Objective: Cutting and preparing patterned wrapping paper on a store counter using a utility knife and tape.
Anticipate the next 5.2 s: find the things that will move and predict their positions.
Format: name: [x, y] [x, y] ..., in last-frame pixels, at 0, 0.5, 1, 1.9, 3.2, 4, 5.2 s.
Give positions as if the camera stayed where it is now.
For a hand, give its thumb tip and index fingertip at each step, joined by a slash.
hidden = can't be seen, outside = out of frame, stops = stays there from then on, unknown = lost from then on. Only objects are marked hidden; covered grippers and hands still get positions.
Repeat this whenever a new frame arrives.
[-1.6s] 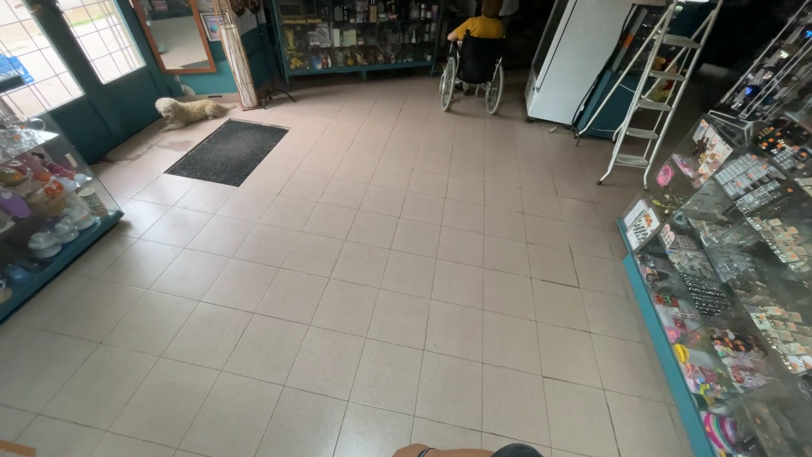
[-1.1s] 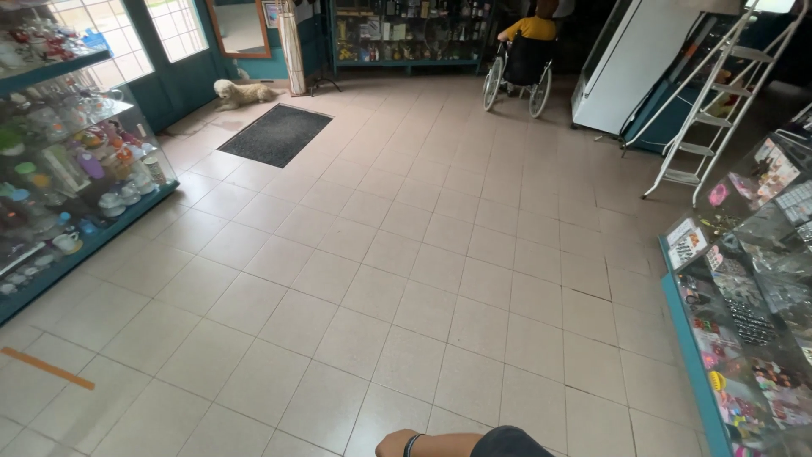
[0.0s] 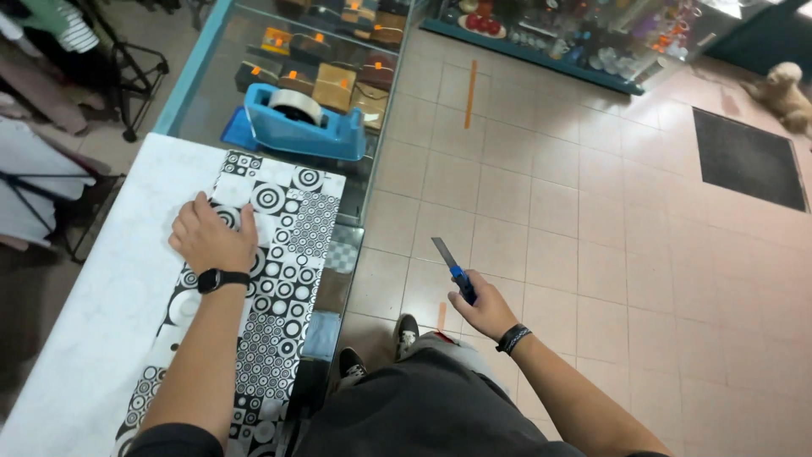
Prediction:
blue utility knife: [459, 278] [327, 181] [283, 157] [259, 122] [337, 169] [356, 179] [362, 195]
blue tape dispenser: [304, 126] [304, 126] [298, 115] [322, 58] stops
folded black-and-white patterned wrapping paper: [247, 305] [227, 336] [228, 353] [242, 350] [240, 354] [239, 337] [241, 333]
left hand: [246, 208]/[200, 196] [246, 217]/[211, 209] [237, 237]/[194, 250] [213, 288]/[183, 319] [208, 287]/[177, 309] [249, 239]/[193, 242] [258, 232]/[195, 235]
right hand: [452, 296]/[454, 284] [325, 195]/[318, 178] [282, 168]/[272, 147] [276, 128]/[259, 114] [344, 166]/[330, 173] [358, 178]/[351, 180] [365, 197]/[355, 197]

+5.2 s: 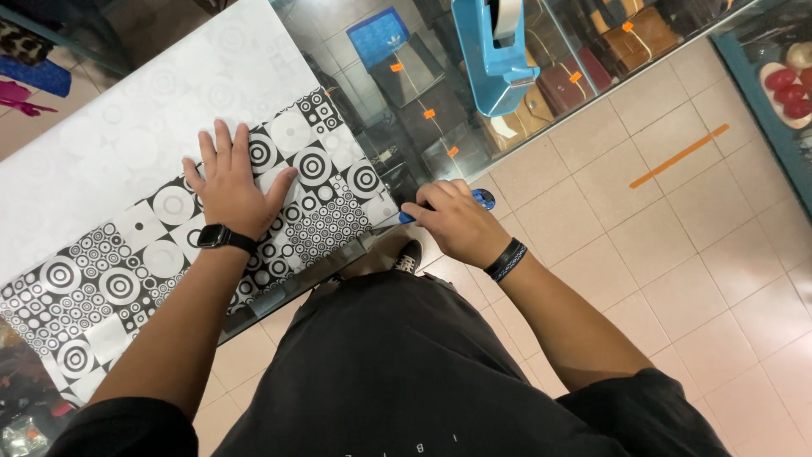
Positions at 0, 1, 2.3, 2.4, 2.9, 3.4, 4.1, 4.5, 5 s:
blue utility knife: [414, 215] [374, 244] [315, 280] [317, 274] [296, 279] [249, 309] [170, 362] [144, 379] [144, 378]
folded black-and-white patterned wrapping paper: [203, 248] [200, 239] [210, 234] [213, 231] [223, 227] [222, 219] [154, 269] stops
left hand: [294, 169]/[243, 126] [305, 167]/[254, 125] [236, 300]/[238, 242] [225, 300]/[221, 250] [218, 291]/[208, 252] [218, 281]/[222, 276] [151, 285]/[175, 303] [156, 288]/[194, 300] [154, 287]/[180, 300]
right hand: [415, 220]/[408, 210] [375, 249]/[367, 236] [316, 287]/[307, 270] [319, 282]/[309, 266] [298, 287]/[291, 273] [251, 315]/[246, 300] [167, 369]/[169, 351] [149, 385]/[142, 369] [147, 384]/[142, 367]

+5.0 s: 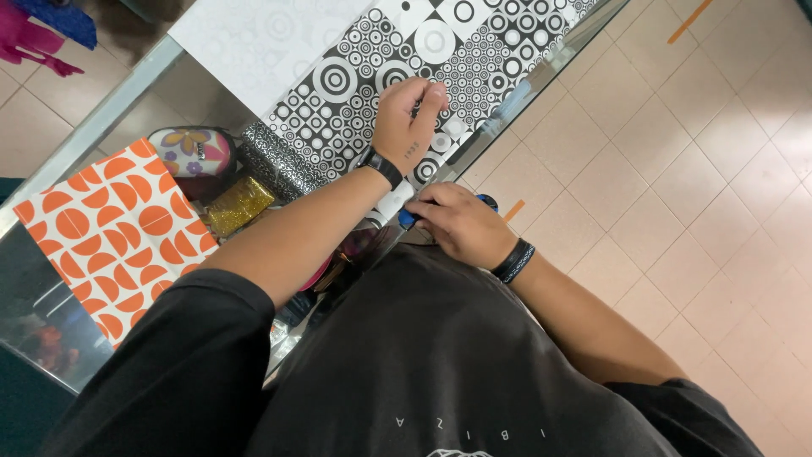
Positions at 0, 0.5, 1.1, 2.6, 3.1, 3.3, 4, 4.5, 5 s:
blue utility knife: [411, 217] [467, 164] [575, 80] outside outside outside [643, 24] outside outside
folded black-and-white patterned wrapping paper: [425, 63] [426, 74] [424, 67] [425, 107] [429, 99] [431, 95] [391, 79] outside outside
left hand: [439, 84]/[443, 113] [410, 52]/[418, 83] [385, 60]/[326, 55] [411, 94]/[366, 68] [409, 82]/[371, 63] [407, 71]/[372, 67] [354, 13]/outside outside outside
right hand: [417, 221]/[405, 208] [471, 172]/[461, 154] [581, 88]/[577, 72] outside outside outside [634, 37]/[640, 33] [659, 6]/[660, 5] outside

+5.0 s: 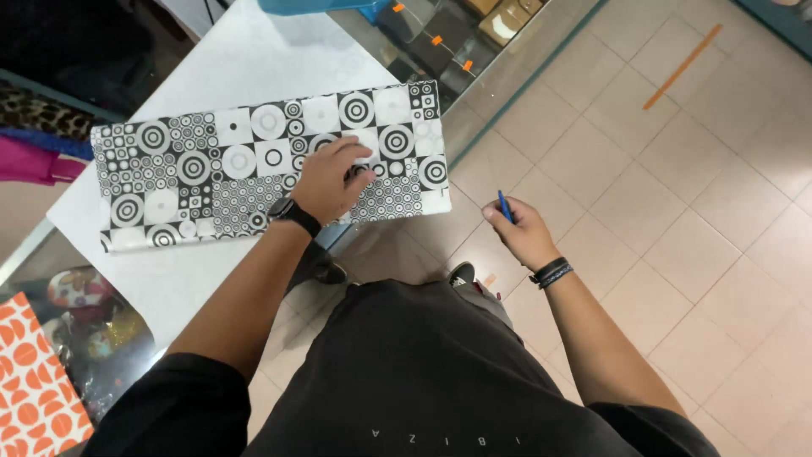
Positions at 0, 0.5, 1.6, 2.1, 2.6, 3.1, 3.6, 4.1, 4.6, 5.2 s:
blue utility knife: [505, 208] [606, 164] [644, 143] [588, 104] [513, 24] outside outside outside outside outside
folded black-and-white patterned wrapping paper: [273, 168] [482, 108] [560, 77] [448, 51] outside outside outside outside stops
left hand: [371, 173]/[369, 154] [596, 142]/[544, 98] [631, 90]/[585, 86] [541, 53]/[512, 66] [465, 5]/[444, 18] outside outside outside stops
right hand: [487, 212]/[486, 213] [595, 163]/[575, 160] [648, 151]/[631, 145] [589, 112]/[582, 106] [502, 34]/[491, 28] outside/[541, 0] outside outside outside outside

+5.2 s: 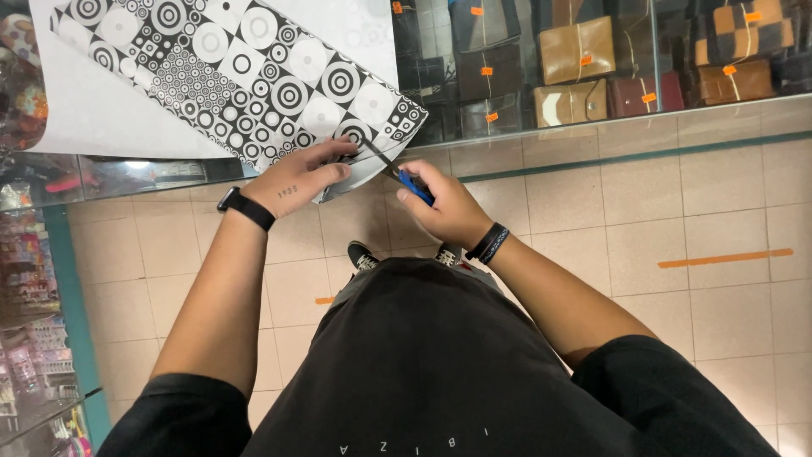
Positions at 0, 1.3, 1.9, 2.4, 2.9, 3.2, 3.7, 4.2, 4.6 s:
blue utility knife: [409, 183] [419, 145] [415, 130] stops
folded black-and-white patterned wrapping paper: [235, 76] [354, 61] [381, 72] stops
left hand: [352, 170]/[355, 146] [377, 124]/[389, 102] [388, 105]/[390, 97] stops
right hand: [401, 193]/[399, 168] [426, 153]/[418, 138] [426, 134]/[417, 121] [428, 121]/[415, 110] [428, 123]/[417, 113] [428, 121]/[419, 112] [427, 122]/[418, 112] [428, 125]/[419, 114] [428, 129]/[419, 117]

